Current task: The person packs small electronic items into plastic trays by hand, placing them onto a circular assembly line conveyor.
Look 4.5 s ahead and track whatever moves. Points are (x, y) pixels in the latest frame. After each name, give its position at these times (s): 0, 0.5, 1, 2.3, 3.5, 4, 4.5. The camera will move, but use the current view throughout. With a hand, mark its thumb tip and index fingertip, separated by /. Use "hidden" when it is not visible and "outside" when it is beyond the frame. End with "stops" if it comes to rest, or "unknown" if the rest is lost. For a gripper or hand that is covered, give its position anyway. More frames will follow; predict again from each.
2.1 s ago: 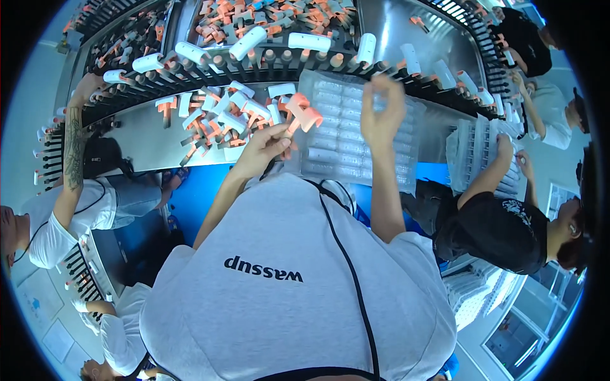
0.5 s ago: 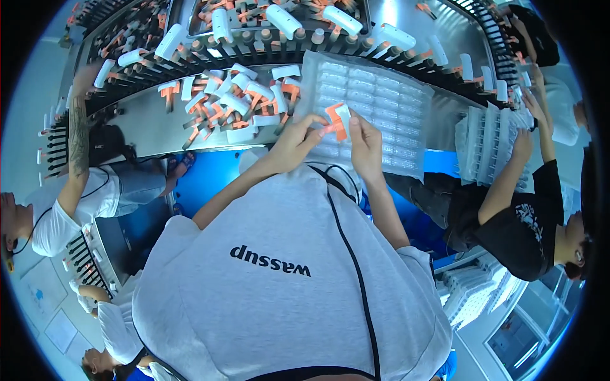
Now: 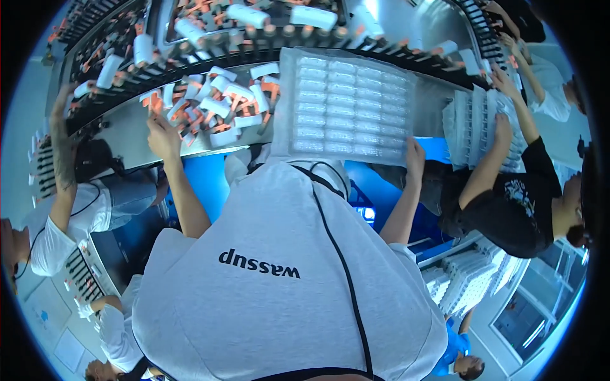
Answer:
empty clear plastic tray: (347, 108) (350, 115) (382, 181) (384, 355) hidden hidden hidden
left hand: (162, 116)/(157, 116) (170, 108)/(160, 102) (312, 97)/(319, 91) (329, 104)/(337, 98) (366, 68)/(365, 57) stops
right hand: (409, 137)/(407, 138) (427, 145)/(421, 145) (444, 232)/(434, 230) (378, 342)/(380, 347) (387, 69)/(391, 60) stops

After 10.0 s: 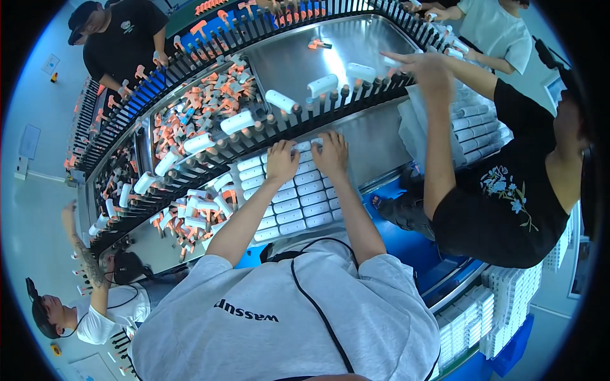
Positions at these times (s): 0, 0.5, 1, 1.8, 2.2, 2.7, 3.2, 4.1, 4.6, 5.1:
white oblong plastic casing: (301, 147) (301, 146) (297, 143) (320, 88) (292, 90) (249, 112) (203, 140) (282, 153) stops
left hand: (296, 152)/(295, 145) (297, 153)/(296, 142) (295, 150)/(291, 140) (327, 99)/(311, 74) (299, 103)/(290, 76) (256, 129)/(244, 100) (214, 148)/(199, 126) (284, 155)/(284, 148) (283, 157)/(283, 149) (285, 161)/(285, 152)

